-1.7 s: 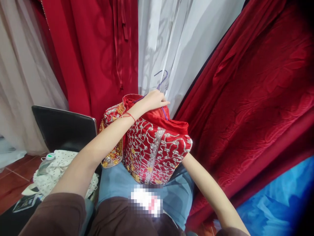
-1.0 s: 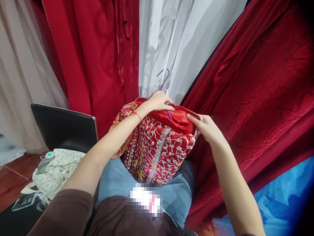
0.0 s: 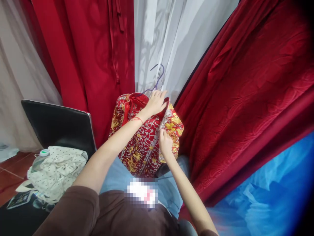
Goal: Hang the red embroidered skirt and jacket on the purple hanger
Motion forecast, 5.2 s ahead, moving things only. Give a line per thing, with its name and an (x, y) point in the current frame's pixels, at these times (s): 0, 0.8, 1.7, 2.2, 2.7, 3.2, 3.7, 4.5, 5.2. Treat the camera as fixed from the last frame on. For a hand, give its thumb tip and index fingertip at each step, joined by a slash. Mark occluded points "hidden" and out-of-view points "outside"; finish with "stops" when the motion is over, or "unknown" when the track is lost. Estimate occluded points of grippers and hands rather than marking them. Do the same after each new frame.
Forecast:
red and gold embroidered jacket: (150, 125) (151, 117) (150, 126) (146, 126) (147, 133) (150, 104) (150, 124) (145, 125) (148, 131)
red embroidered skirt: (143, 149) (144, 144) (137, 147) (136, 147) (145, 158) stops
left hand: (166, 103)/(167, 94) (162, 98)/(160, 94) (158, 96)/(159, 93) (157, 96)/(157, 93) (127, 105)/(121, 102) (125, 78)/(121, 81) (145, 98)/(140, 100) (143, 122)/(141, 123) (117, 107)/(116, 102)
right hand: (163, 135)/(161, 132) (182, 116)/(177, 120) (149, 143)/(151, 141) (139, 156)/(137, 156) (150, 112)/(160, 113) (188, 96)/(185, 102) (165, 114)/(167, 115) (153, 123)/(154, 125) (175, 117)/(177, 109)

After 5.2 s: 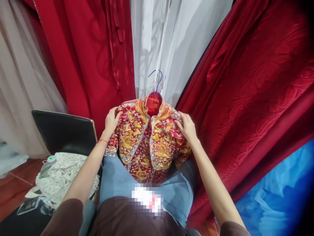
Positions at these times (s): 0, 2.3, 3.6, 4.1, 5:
left hand: (119, 111)/(118, 107) (140, 163)/(138, 162) unknown

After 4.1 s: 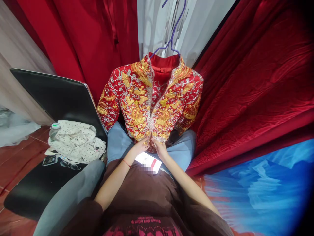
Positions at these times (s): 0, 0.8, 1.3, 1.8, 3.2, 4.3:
right hand: (152, 139)/(154, 139) (151, 139)/(153, 139) (152, 138)/(155, 143) (151, 136)/(154, 142) (149, 138)/(152, 143) (149, 113)/(150, 118)

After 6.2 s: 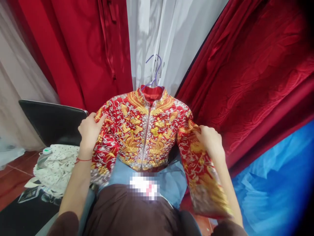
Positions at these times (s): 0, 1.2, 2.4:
left hand: (104, 118)/(98, 120) (136, 90)/(136, 95) (141, 94)/(137, 98)
right hand: (194, 130)/(196, 131) (167, 96)/(166, 100) (149, 110)/(150, 111)

